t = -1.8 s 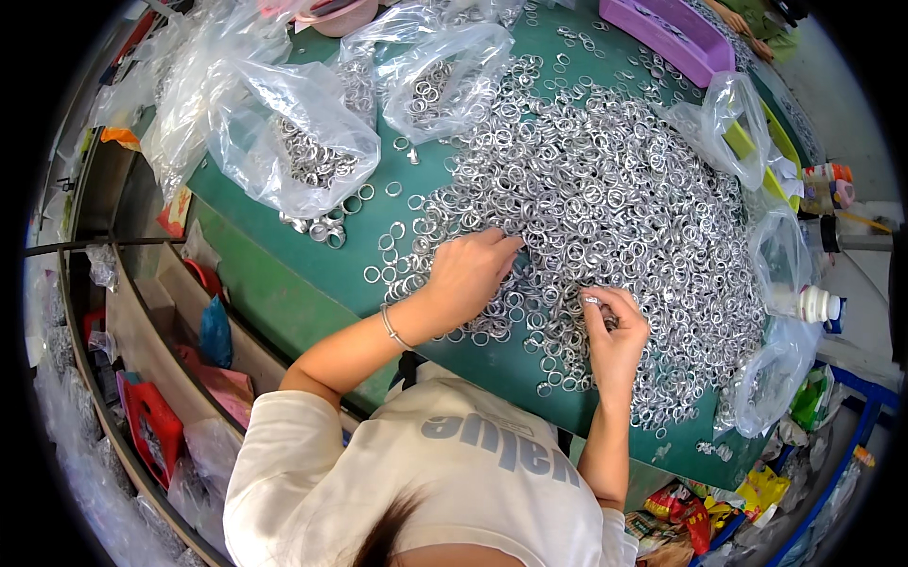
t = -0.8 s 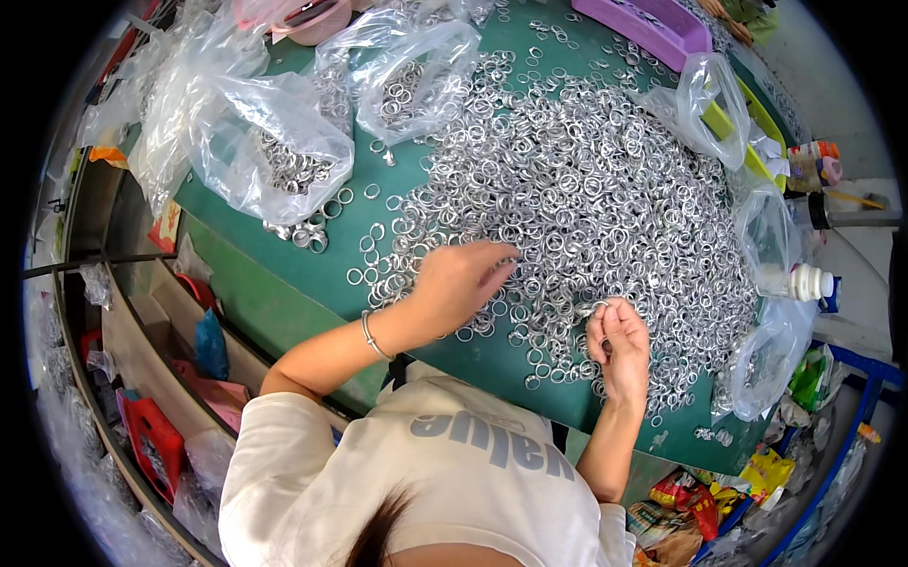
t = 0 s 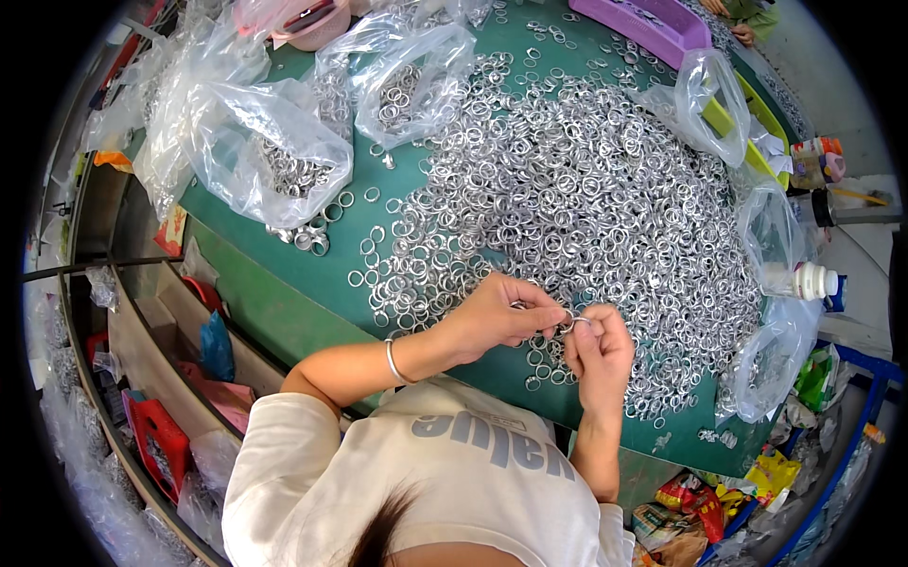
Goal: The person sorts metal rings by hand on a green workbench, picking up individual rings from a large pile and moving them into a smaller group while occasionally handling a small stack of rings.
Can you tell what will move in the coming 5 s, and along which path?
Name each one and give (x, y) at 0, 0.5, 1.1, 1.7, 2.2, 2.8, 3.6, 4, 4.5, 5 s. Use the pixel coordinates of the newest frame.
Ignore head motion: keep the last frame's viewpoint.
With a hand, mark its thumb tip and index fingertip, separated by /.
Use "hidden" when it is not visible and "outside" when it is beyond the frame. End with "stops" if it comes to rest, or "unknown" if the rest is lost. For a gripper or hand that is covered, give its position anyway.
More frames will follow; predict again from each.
silver metal ring: (575, 320) (569, 305) (602, 273) (679, 32) hidden hidden hidden hidden hidden hidden
small bunch of metal rings: hidden hidden hidden (599, 342) (621, 344) hidden hidden hidden hidden hidden
left hand: (559, 313)/(560, 318) (560, 291)/(573, 297) (585, 269)/(602, 274) (667, 20)/(668, 37) (563, 224)/(561, 239) (507, 266)/(512, 237) outside (296, 485)/(321, 498) (501, 222)/(506, 192) (473, 253)/(480, 228)
right hand: (577, 323)/(577, 320) (566, 323)/(570, 320) (609, 292)/(596, 301) (610, 307)/(599, 317) (629, 318)/(625, 330) (557, 297)/(563, 283) (560, 302)/(564, 284) (566, 292)/(571, 272) (521, 287)/(518, 258) (518, 244)/(524, 208)

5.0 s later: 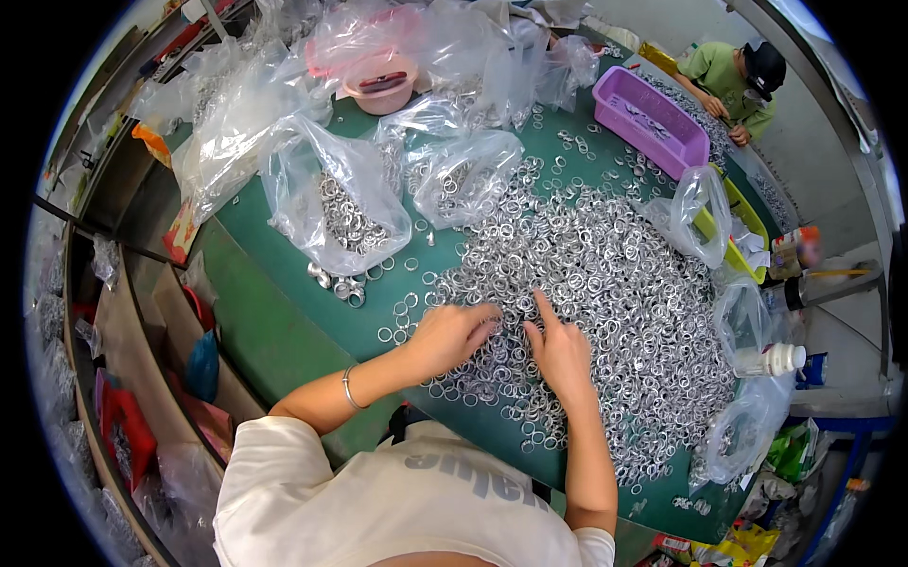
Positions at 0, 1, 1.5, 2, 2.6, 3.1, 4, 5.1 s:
small bunch of metal rings: hidden hidden hidden hidden (539, 387) (534, 407) hidden (540, 408)
silver metal ring: (411, 264) (411, 264) (411, 264) (411, 264) (411, 264) (411, 264) (411, 264) (427, 279)
left hand: (489, 330)/(498, 309) (480, 347)/(489, 313) (456, 341)/(465, 310) (479, 359)/(482, 350) (460, 365)/(461, 351) (467, 391)/(469, 382) (419, 338)/(425, 335) (425, 284)/(423, 297)
right hand: (527, 326)/(535, 297) (511, 360)/(510, 334) (519, 378)/(521, 359) (504, 368)/(502, 357) (519, 373)/(519, 382) (512, 387)/(516, 373) (485, 374)/(480, 367) (542, 366)/(525, 372)

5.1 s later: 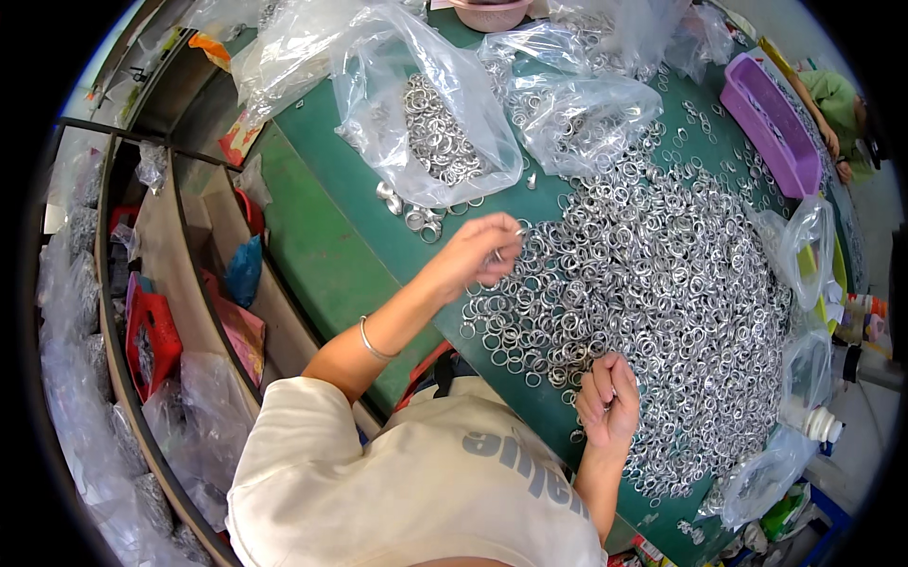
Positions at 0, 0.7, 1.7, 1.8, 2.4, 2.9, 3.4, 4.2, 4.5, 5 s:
small bunch of metal rings: (607, 405) (597, 404) (594, 416) (597, 407) hidden hidden (602, 341) (599, 361) (550, 388) (587, 386)
handful of metal rings: (497, 255) hidden hidden (519, 280) (453, 296) hidden hidden hidden hidden (473, 316)
left hand: (517, 232)/(511, 247) (505, 233)/(500, 229) (535, 199)/(535, 203) (548, 249)/(548, 273) (485, 289)/(489, 287) (490, 289)/(489, 272) (493, 280)/(496, 265) (515, 349)/(518, 340) (513, 364)/(513, 353) (508, 319)/(508, 317)
right hand: (622, 360)/(604, 362) (607, 359)/(594, 358) (604, 378)/(588, 381) (614, 368)/(596, 373) (529, 275)/(533, 258) (519, 296)/(526, 284) (616, 303)/(607, 313) (608, 333)/(602, 350) (533, 374)/(535, 360) (574, 363)/(578, 360)

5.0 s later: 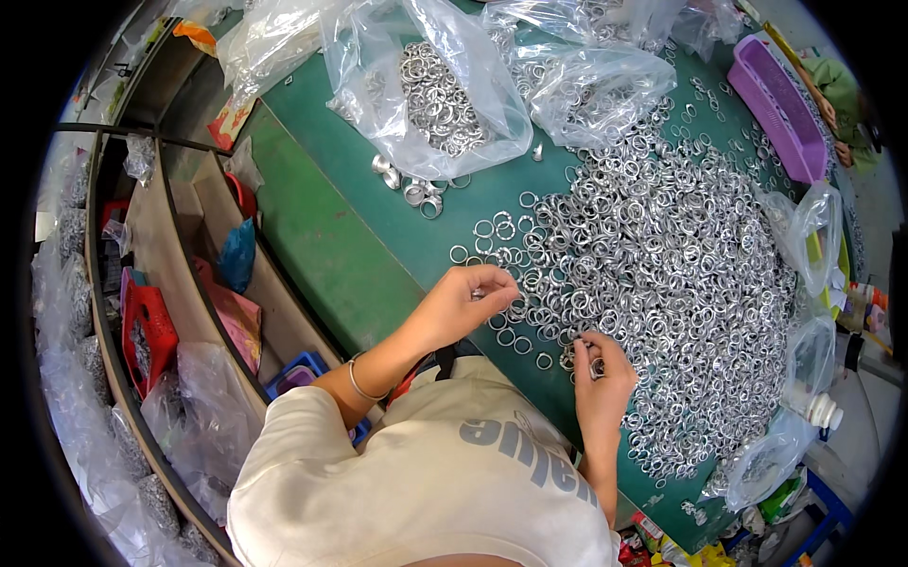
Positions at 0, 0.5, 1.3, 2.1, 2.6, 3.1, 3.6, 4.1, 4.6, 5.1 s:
small bunch of metal rings: (596, 366) (613, 385) hidden hidden hidden hidden hidden (650, 365) (666, 409) hidden
handful of metal rings: (478, 293) (497, 324) (514, 334) (513, 320) (525, 337) (527, 336) (532, 323) (540, 351) (561, 344) (576, 351)
left hand: (515, 296)/(514, 295) (521, 278)/(512, 310) (543, 307)/(537, 325) (532, 273)/(539, 315) (552, 316)/(568, 305) (554, 302)/(568, 323) (554, 292)/(568, 286) (565, 335)/(590, 323) (594, 348)/(604, 345) (602, 345)/(616, 336)
right hand: (582, 342)/(587, 339) (626, 344)/(606, 355) (581, 293)/(593, 268) (575, 343)/(578, 318) (607, 324)/(620, 301) (613, 334)/(638, 317) (587, 372)/(593, 351) (642, 334)/(640, 338) (691, 384)/(682, 380) (624, 374)/(631, 369)

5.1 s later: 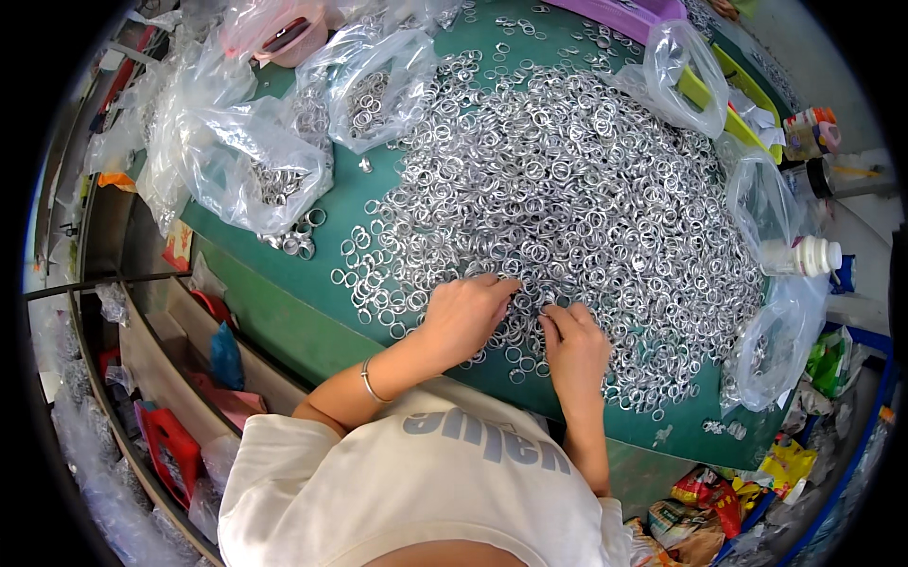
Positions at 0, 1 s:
handful of metal rings: (459, 316) (482, 316)
left hand: (504, 301)/(515, 287) (486, 293)/(499, 307)
right hand: (545, 320)/(549, 312) (563, 318)/(568, 307)

